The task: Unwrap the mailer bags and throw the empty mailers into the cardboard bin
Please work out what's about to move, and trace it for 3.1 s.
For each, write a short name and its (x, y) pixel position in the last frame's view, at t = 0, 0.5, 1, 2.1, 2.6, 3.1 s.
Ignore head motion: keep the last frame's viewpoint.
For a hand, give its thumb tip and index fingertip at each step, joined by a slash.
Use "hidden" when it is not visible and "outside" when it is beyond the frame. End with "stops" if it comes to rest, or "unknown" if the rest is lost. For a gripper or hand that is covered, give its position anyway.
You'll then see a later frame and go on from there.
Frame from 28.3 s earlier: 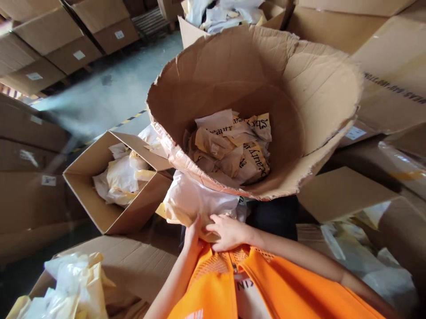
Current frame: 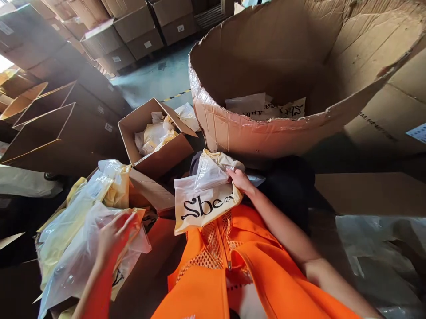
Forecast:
white and yellow mailer with Sbea lettering: (206, 197) (206, 200) (204, 205) (202, 203) (204, 207) (206, 204)
translucent inner bag with yellow trim: hidden hidden (205, 166) (194, 172) (204, 164) (154, 186)
translucent white and yellow product bag: (97, 250) (61, 305) stops
left hand: (132, 215)/(133, 223) (213, 187)/(226, 181) (182, 157)/(189, 146) (170, 175)/(177, 181) (184, 154)/(169, 143) (153, 128)/(153, 124)
right hand: (226, 170)/(226, 179) (224, 171)/(225, 179) (216, 181)/(218, 179) (216, 195)/(221, 187) (214, 191)/(220, 188) (214, 188)/(223, 188)

